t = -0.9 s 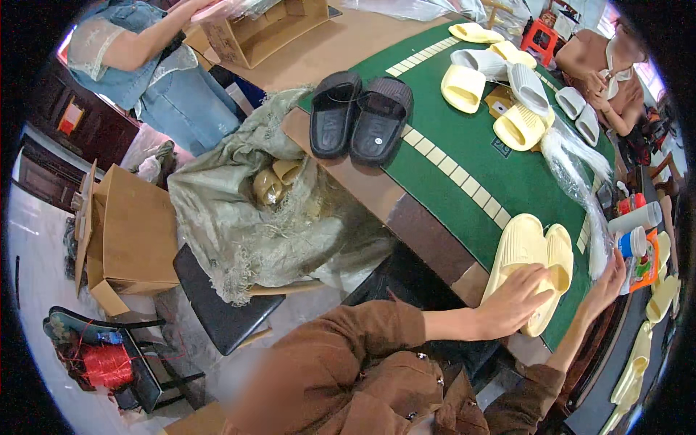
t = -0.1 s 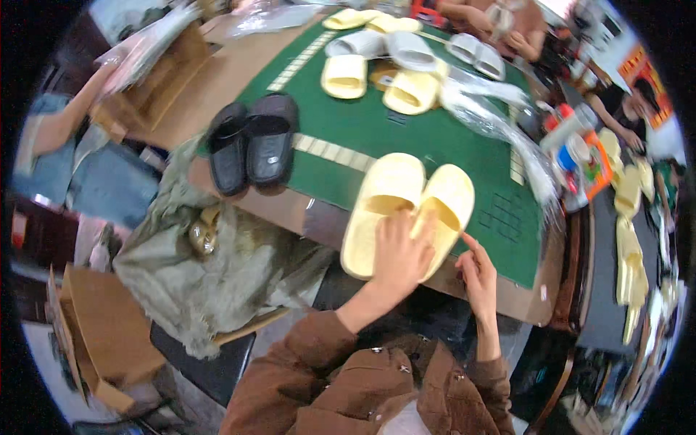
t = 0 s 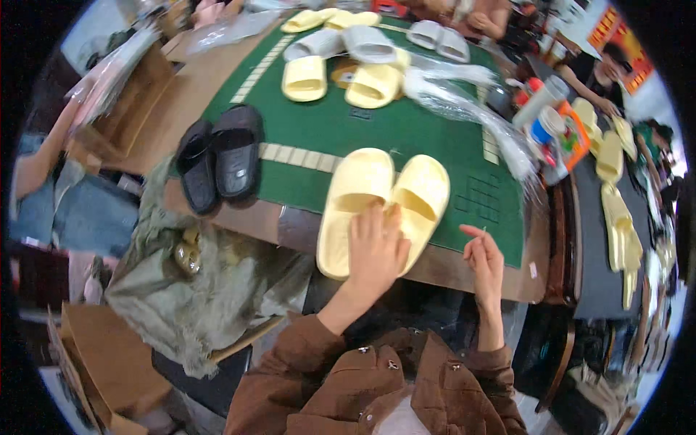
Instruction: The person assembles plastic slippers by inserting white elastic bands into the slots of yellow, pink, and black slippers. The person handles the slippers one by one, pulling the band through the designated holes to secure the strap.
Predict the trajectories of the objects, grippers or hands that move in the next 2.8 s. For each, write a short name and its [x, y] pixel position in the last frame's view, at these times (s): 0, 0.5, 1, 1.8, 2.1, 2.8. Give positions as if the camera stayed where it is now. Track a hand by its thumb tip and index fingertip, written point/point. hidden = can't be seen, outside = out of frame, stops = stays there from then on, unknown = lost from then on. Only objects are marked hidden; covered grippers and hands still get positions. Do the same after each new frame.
pair of yellow slippers: [383, 210] [246, 148] [219, 135] [224, 134] stops
pair of yellow slippers: [619, 231] [619, 231] [610, 221] [581, 256] [474, 238] [426, 215]
left hand: [404, 240]/[396, 204] [240, 164]/[243, 144] [219, 166]/[217, 145] [274, 187]/[273, 170] [286, 190]/[289, 171] [400, 208]/[401, 182]
right hand: [475, 238]/[462, 228] [615, 255]/[611, 246] [621, 233]/[626, 232] [596, 264]/[600, 258] [496, 243]/[504, 231] [472, 193]/[467, 165]

